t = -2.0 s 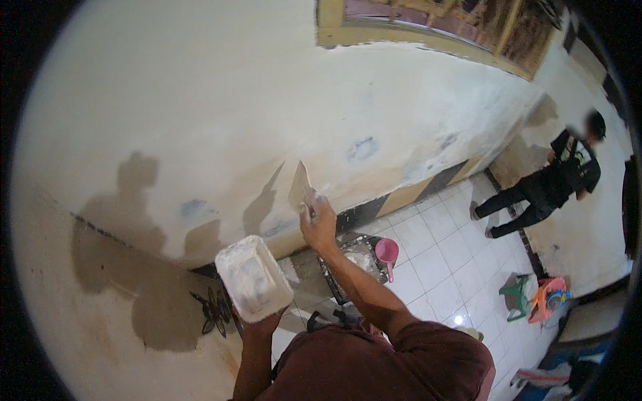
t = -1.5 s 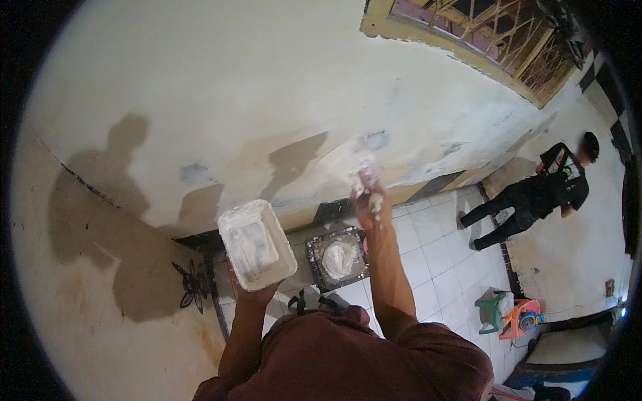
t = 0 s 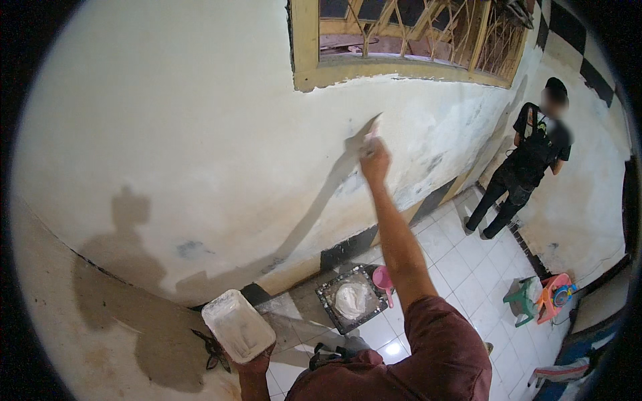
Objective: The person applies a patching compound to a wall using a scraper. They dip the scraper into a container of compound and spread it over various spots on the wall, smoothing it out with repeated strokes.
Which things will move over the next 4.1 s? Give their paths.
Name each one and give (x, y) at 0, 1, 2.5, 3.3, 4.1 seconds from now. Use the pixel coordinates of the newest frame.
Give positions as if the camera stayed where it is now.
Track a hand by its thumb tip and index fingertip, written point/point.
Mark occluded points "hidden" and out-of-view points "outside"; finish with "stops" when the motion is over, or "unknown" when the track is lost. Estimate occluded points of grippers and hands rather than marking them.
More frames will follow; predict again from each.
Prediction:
white rectangular plastic tub: (239, 326) (257, 314) (283, 309) (285, 303) (302, 303)
red plastic scraper coated in putty: (371, 132) (283, 294) (296, 299) (315, 289) (334, 272)
left hand: (243, 341)/(241, 318) (249, 330)/(251, 300) (258, 313)/(276, 300) (260, 311)/(282, 293) (280, 311)/(295, 294)
right hand: (361, 150)/(366, 147) (303, 286)/(297, 277) (309, 311)/(301, 298) (332, 301)/(325, 291) (350, 282)/(344, 275)

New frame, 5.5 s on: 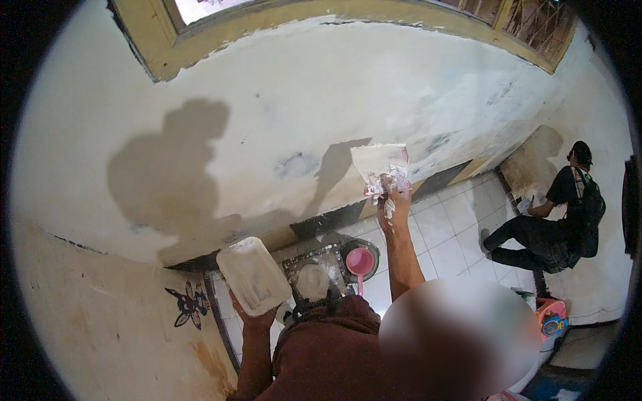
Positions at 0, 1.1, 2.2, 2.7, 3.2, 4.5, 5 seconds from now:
white rectangular plastic tub: (253, 276) (258, 278) (253, 291) (263, 291) (275, 296) (268, 311) (281, 311)
red plastic scraper coated in putty: (382, 167) (370, 173) (362, 187) (365, 184) (364, 201) (384, 164) (366, 180)
left hand: (226, 283)/(244, 262) (234, 290)/(251, 268) (229, 305)/(244, 283) (239, 303)/(254, 282) (258, 305)/(269, 291) (287, 323)/(273, 307) (299, 323)/(285, 308)
right hand: (388, 180)/(387, 174) (381, 178)/(376, 174) (359, 192)/(355, 191) (354, 193)/(357, 195) (363, 208)/(361, 210) (382, 179)/(388, 174) (360, 196)/(366, 190)

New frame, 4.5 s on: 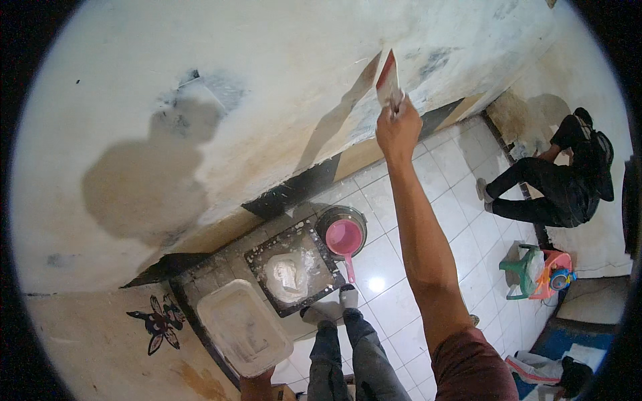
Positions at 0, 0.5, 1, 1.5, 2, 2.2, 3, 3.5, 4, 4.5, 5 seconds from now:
white rectangular plastic tub: (245, 328) (262, 324) (270, 323) (273, 323) (274, 321) (273, 321) (274, 329) (276, 323) (277, 324) (272, 324) (279, 320)
red plastic scraper coated in putty: (388, 82) (361, 109) (367, 125) (300, 132) (292, 154) (339, 164) (373, 119) (313, 127) (368, 57) (303, 99) (397, 46)
left hand: (274, 340)/(250, 320) (290, 336)/(266, 320) (298, 331)/(274, 315) (299, 329)/(277, 313) (301, 328)/(280, 314) (301, 329)/(280, 315) (302, 332)/(282, 318) (301, 329)/(283, 316) (304, 328)/(285, 314) (301, 330)/(281, 315) (311, 327)/(286, 310)
right hand: (387, 104)/(395, 97) (355, 134)/(363, 124) (365, 146)/(369, 145) (312, 156)/(321, 139) (291, 179)/(293, 173) (341, 179)/(341, 181) (377, 138)/(377, 139) (322, 157)/(322, 153) (358, 85)/(362, 88) (309, 143)/(309, 142) (396, 68)/(403, 54)

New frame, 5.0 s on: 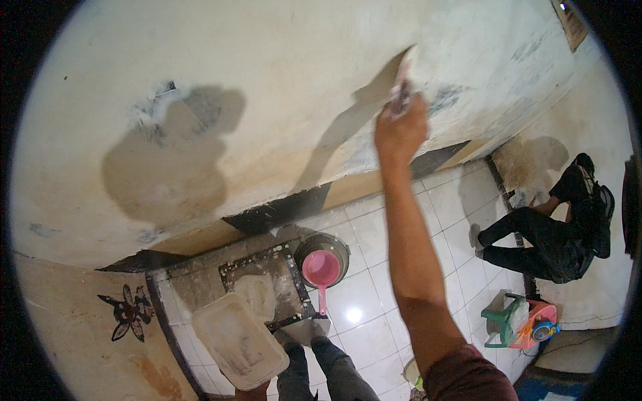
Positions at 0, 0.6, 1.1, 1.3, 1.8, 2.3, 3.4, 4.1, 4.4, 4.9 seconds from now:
red plastic scraper coated in putty: (403, 78) (358, 125) (391, 148) (376, 111) (393, 147) (330, 184) (316, 194) (354, 164) (318, 151) (387, 156)
right hand: (398, 103)/(409, 88) (333, 156)/(337, 150) (385, 170)/(388, 168) (360, 132)/(362, 130) (386, 163)/(388, 167) (321, 199)/(324, 198) (318, 206)/(323, 193) (369, 167)/(365, 161) (307, 171)/(314, 159) (380, 177)/(381, 172)

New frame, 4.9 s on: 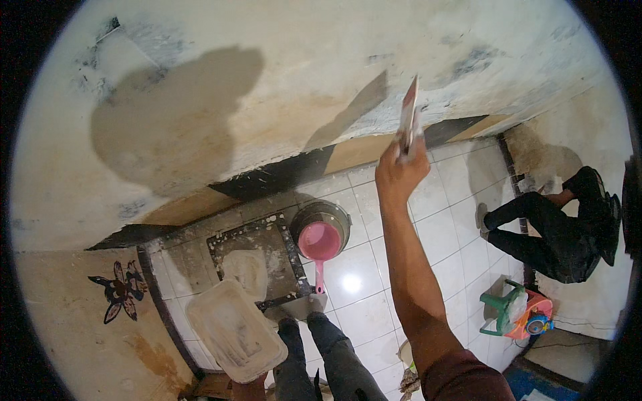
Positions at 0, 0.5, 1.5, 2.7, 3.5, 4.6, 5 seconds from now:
white rectangular plastic tub: hidden hidden (267, 257) (263, 277) (267, 289) (260, 292) (263, 293)
red plastic scraper coated in putty: (409, 114) (292, 187) (289, 253) (402, 108) (393, 113) (384, 141) (307, 96)
right hand: (399, 140)/(401, 133) (293, 218)/(297, 209) (298, 253)/(302, 250) (396, 125)/(400, 120) (401, 108)/(400, 110) (380, 148)/(382, 147) (296, 128)/(309, 108)

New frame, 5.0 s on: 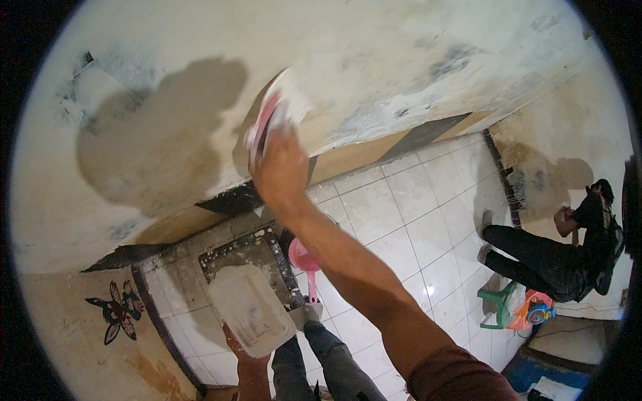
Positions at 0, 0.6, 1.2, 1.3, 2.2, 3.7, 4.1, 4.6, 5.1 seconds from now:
red plastic scraper coated in putty: (276, 112) (281, 170) (402, 68) (396, 58) (386, 125) (284, 154) (358, 113) (359, 98) (380, 102)
left hand: (222, 325)/(236, 301) (222, 328)/(235, 304) (216, 330)/(227, 307) stops
right hand: (268, 147)/(279, 125) (279, 190)/(278, 169) (388, 97)/(401, 72) (382, 92)/(396, 60) (393, 119)/(392, 115) (282, 176)/(284, 168) (361, 101)/(364, 102) (344, 133)/(343, 126) (380, 133)/(379, 128)

